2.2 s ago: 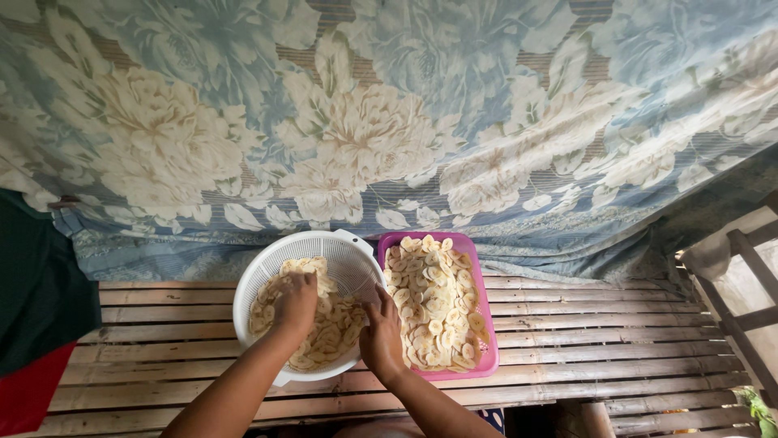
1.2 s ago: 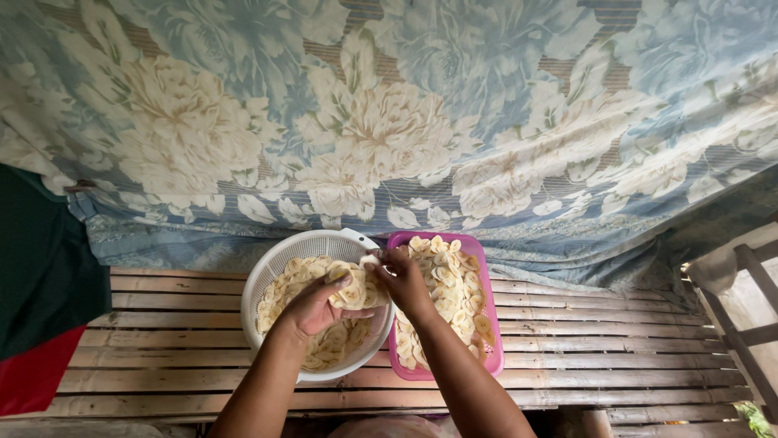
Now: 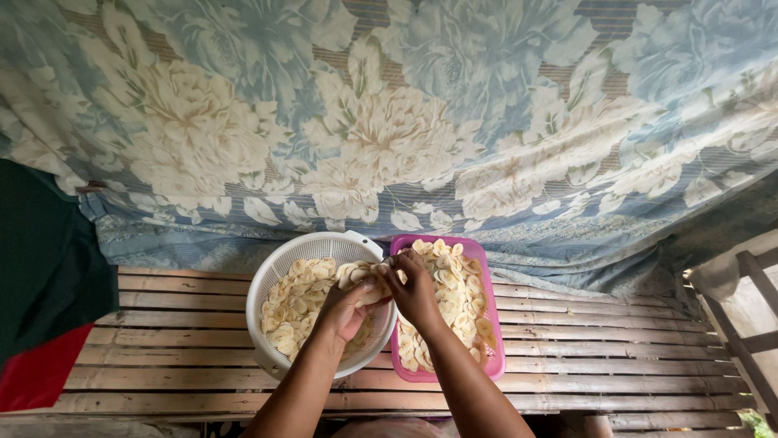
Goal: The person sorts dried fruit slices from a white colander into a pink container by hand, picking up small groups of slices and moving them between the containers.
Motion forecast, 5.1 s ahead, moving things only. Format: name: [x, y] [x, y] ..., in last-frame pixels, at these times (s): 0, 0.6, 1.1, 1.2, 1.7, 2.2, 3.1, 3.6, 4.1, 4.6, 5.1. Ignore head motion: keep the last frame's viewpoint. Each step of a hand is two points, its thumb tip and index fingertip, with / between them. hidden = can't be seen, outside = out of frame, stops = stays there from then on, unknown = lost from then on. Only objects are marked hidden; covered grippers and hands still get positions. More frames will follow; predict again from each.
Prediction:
handful of banana slices: [362, 280] [364, 280] [371, 281] [371, 284] [368, 285] [360, 279] [377, 273] [389, 280] [382, 283] [392, 283] [395, 284]
left hand: [371, 279]/[375, 266] [366, 277]/[370, 266] [366, 281]/[372, 270] [367, 282]/[373, 271] [362, 282]/[369, 272] [347, 271]/[360, 263] [383, 281]/[388, 262] [394, 292]/[400, 271] [385, 295]/[390, 271] [401, 296]/[407, 279] [408, 293]/[407, 273]
right hand: [382, 267]/[389, 268] [429, 263]/[432, 259] [438, 284]/[438, 279] [426, 280]/[430, 277] [441, 287]/[439, 273] [397, 272]/[394, 269] [401, 279]/[402, 271] [430, 281]/[432, 271] [440, 265]/[434, 270] [423, 279]/[423, 274] [419, 286]/[419, 275]

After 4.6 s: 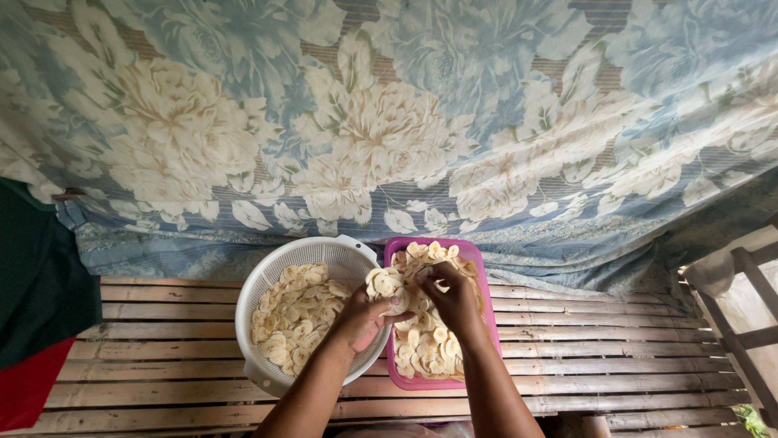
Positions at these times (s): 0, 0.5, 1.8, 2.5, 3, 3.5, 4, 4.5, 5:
handful of banana slices: [387, 287] [390, 287] [392, 274] [407, 278] [405, 277] [400, 261] [398, 240] [397, 242] [406, 249]
left hand: [396, 300]/[401, 282] [403, 296]/[401, 276] [403, 279]/[408, 269] [424, 288]/[420, 260] [416, 292]/[413, 261] [416, 275]/[411, 252] [404, 250]/[408, 239] [389, 242]/[402, 227] [405, 248]/[418, 241]
right hand: [417, 282]/[418, 276] [414, 289]/[413, 278] [427, 288]/[422, 273] [427, 291]/[430, 276] [429, 289]/[429, 277] [441, 273]/[441, 261] [416, 265]/[414, 246] [432, 263]/[431, 257] [420, 266]/[424, 254]

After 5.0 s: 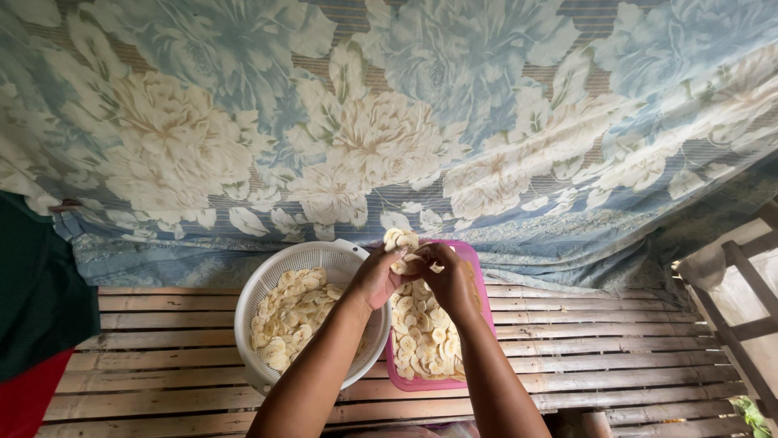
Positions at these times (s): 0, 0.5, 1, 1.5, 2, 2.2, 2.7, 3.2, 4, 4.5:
left hand: [402, 248]/[414, 241] [409, 255]/[412, 247] [397, 254]/[401, 249] [410, 259]/[411, 251] [410, 277]/[409, 248] [409, 277]/[406, 251] [404, 278]/[407, 257] [411, 282]/[413, 260] [388, 265]/[401, 257] [386, 261]/[403, 259]
right hand: [417, 265]/[420, 253] [423, 263]/[427, 255] [426, 276]/[424, 267] [429, 266]/[431, 261] [405, 270]/[415, 259] [415, 263]/[416, 256] [399, 276]/[400, 261] [412, 261]/[409, 252] [406, 285]/[401, 267] [410, 283]/[404, 266]

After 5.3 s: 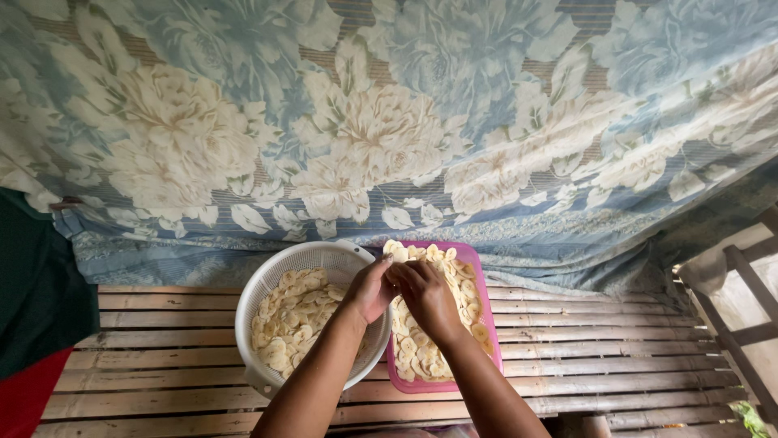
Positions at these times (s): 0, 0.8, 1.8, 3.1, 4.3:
handful of banana slices: [396, 255] [400, 273] [391, 262] [402, 260] [399, 262]
left hand: [389, 255]/[398, 262] [396, 273]/[409, 265] [392, 267]/[402, 254] [406, 271]/[406, 248] [391, 271]/[401, 243]
right hand: [398, 281]/[396, 267] [413, 272]/[410, 256] [439, 261]/[444, 252] [412, 257]/[417, 249] [426, 268]/[431, 263]

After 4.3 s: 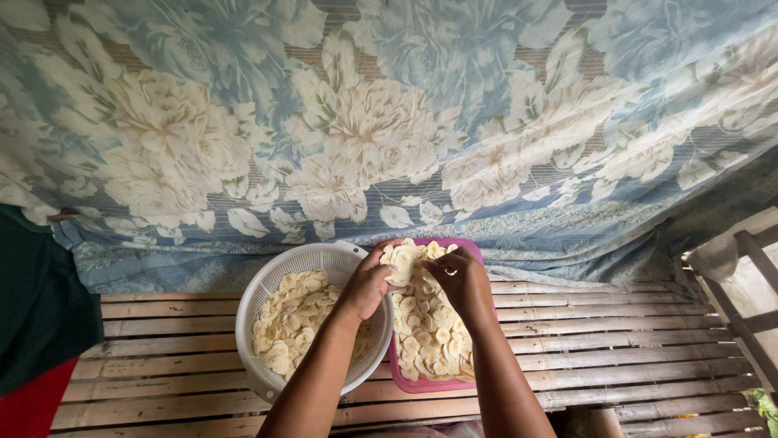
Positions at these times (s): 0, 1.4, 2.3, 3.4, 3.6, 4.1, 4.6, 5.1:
left hand: [392, 271]/[402, 243] [381, 263]/[390, 234] [405, 288]/[423, 262] [398, 293]/[402, 245] [400, 286]/[401, 246] [389, 262]/[404, 245] [390, 261]/[408, 239] [380, 264]/[383, 229]
right hand: [428, 268]/[433, 262] [440, 254]/[440, 247] [416, 270]/[420, 254] [391, 277]/[396, 273] [404, 272]/[403, 272] [411, 268]/[411, 267] [415, 264]/[418, 257] [440, 263]/[442, 250]

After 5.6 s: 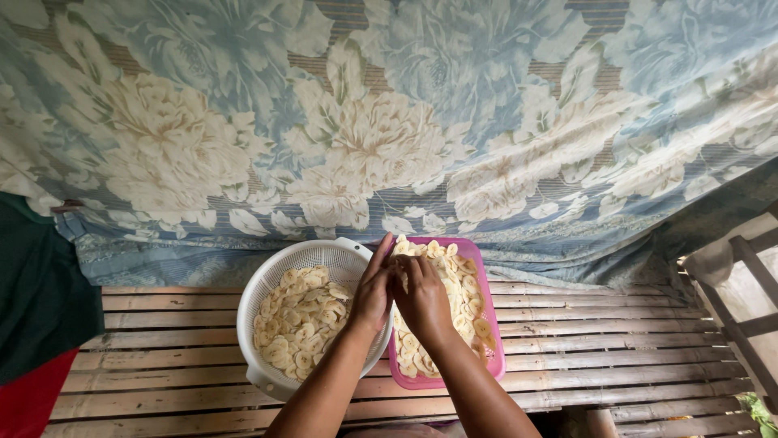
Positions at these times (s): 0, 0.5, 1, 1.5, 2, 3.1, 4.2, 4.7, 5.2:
handful of banana slices: [401, 252] [384, 251] [399, 259] [408, 264] [408, 260] [410, 257] [405, 256] stops
left hand: [391, 270]/[390, 238] [372, 261]/[373, 228] [396, 271]/[389, 232] [410, 284]/[403, 237] [407, 285]/[406, 240] [408, 274]/[403, 241] [393, 259]/[398, 243] [390, 260]/[394, 242] [383, 253]/[394, 241]
right hand: [395, 277]/[398, 263] [437, 261]/[438, 252] [420, 273]/[417, 263] [410, 272]/[415, 255] [408, 275]/[415, 267] [420, 262]/[419, 256] [411, 270]/[417, 265] [411, 272]/[417, 260] [425, 265]/[430, 264]

